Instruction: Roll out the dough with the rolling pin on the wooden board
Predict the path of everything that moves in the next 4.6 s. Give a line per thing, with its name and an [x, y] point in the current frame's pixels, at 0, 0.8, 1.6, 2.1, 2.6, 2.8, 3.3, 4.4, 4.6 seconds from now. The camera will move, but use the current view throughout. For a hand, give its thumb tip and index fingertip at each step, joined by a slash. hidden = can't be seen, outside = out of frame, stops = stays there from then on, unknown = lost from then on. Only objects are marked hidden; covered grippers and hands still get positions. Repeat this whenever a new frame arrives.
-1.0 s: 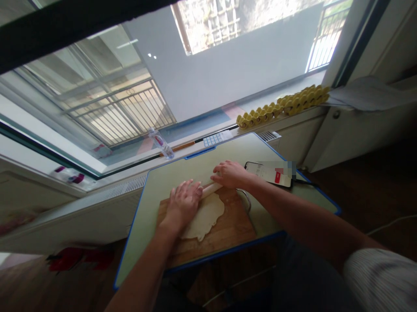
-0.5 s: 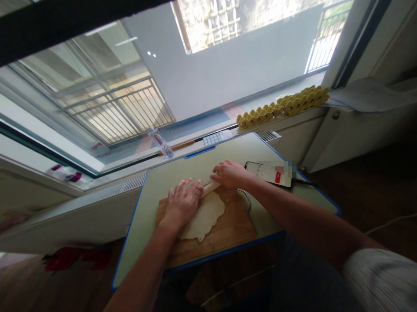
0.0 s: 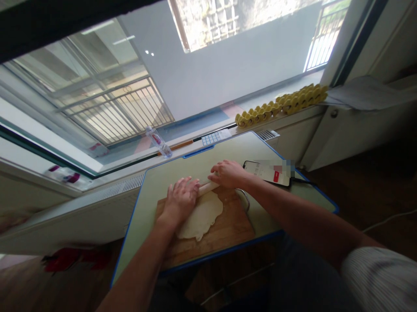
left hand: [197, 186]/[197, 180] [196, 178]/[197, 173] [200, 181]/[199, 176] [206, 194]/[200, 181] [203, 186]/[202, 179] [201, 181]/[202, 176] [213, 206]/[206, 187] [209, 192]/[202, 180] [216, 205]/[206, 186]

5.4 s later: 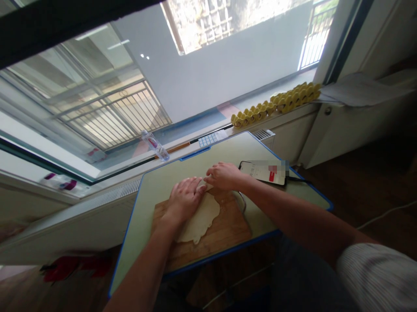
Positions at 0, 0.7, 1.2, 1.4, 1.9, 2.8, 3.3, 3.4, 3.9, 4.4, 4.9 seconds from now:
left hand: [203, 186]/[201, 180] [201, 183]/[202, 179] [205, 193]/[203, 182] [209, 201]/[205, 184] [204, 185]/[204, 181] [209, 196]/[203, 183] [208, 193]/[202, 182] [210, 197]/[202, 184] [211, 201]/[203, 186] [208, 192]/[203, 182] [212, 202]/[203, 186]

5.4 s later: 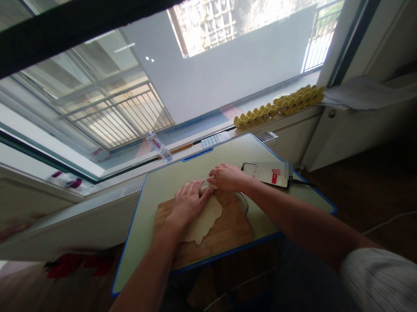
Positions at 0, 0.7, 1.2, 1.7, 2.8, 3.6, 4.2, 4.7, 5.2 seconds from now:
wooden rolling pin: [205, 189] [208, 194] [205, 189] [208, 193] [204, 188] [209, 186] [211, 197] [204, 192] [209, 197]
left hand: [211, 189]/[205, 182] [216, 204]/[206, 187] [212, 189]/[206, 181] [215, 202]/[206, 186] [214, 191]/[207, 180] [206, 185]/[205, 179] [222, 222]/[209, 197] [210, 198]/[197, 185] [221, 219]/[204, 195]

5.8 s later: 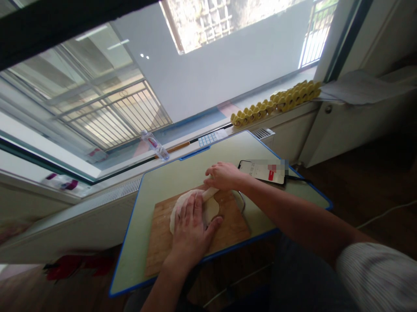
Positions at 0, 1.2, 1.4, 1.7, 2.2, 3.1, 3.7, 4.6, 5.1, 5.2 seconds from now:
wooden rolling pin: [205, 196] [204, 195] [205, 195] [204, 195] [205, 195] [202, 188] [204, 194] [206, 198] [203, 187] [201, 191]

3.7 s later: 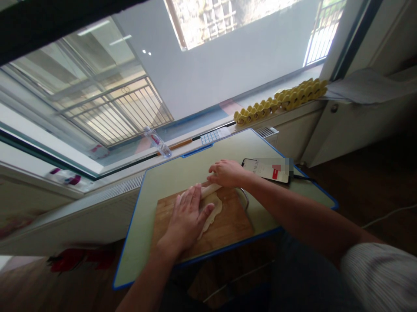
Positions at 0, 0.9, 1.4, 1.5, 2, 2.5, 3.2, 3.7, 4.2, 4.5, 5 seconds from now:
wooden rolling pin: [206, 192] [209, 196] [205, 185] [203, 188] [206, 188] [210, 191] [217, 191] [213, 191] [213, 205] [214, 187] [215, 201]
left hand: [209, 206]/[201, 187] [218, 218]/[205, 195] [200, 184]/[197, 177] [205, 194]/[197, 181] [205, 192]/[203, 183] [211, 205]/[208, 188] [205, 184]/[207, 175] [205, 186]/[205, 176] [208, 217]/[205, 197] [207, 182]/[207, 172] [209, 206]/[205, 188]
right hand: [208, 178]/[209, 174] [208, 178]/[210, 173] [208, 173]/[211, 175] [208, 176]/[210, 174] [209, 177]/[210, 173] [210, 177]/[211, 173] [211, 178]/[212, 171] [210, 181]/[214, 178] [222, 210]/[223, 191] [215, 182]/[219, 172] [221, 208]/[223, 189]

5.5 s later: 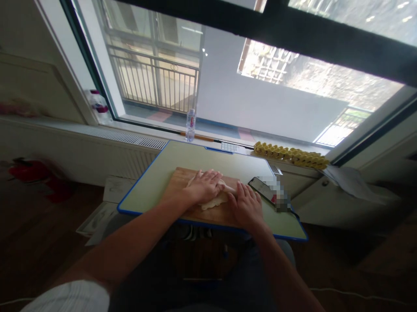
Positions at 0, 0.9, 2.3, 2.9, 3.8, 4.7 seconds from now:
wooden rolling pin: [229, 189] [216, 195] [217, 194] [232, 189] [224, 191] [226, 195]
left hand: [224, 186]/[223, 176] [212, 197]/[212, 184] [212, 191]/[214, 179] [232, 177]/[232, 172] [223, 195]/[220, 179] [220, 220]/[222, 190]
right hand: [231, 193]/[237, 183] [221, 214]/[224, 195] [219, 217]/[221, 199] [237, 192]/[242, 185] [234, 192]/[238, 184] [234, 203]/[237, 189]

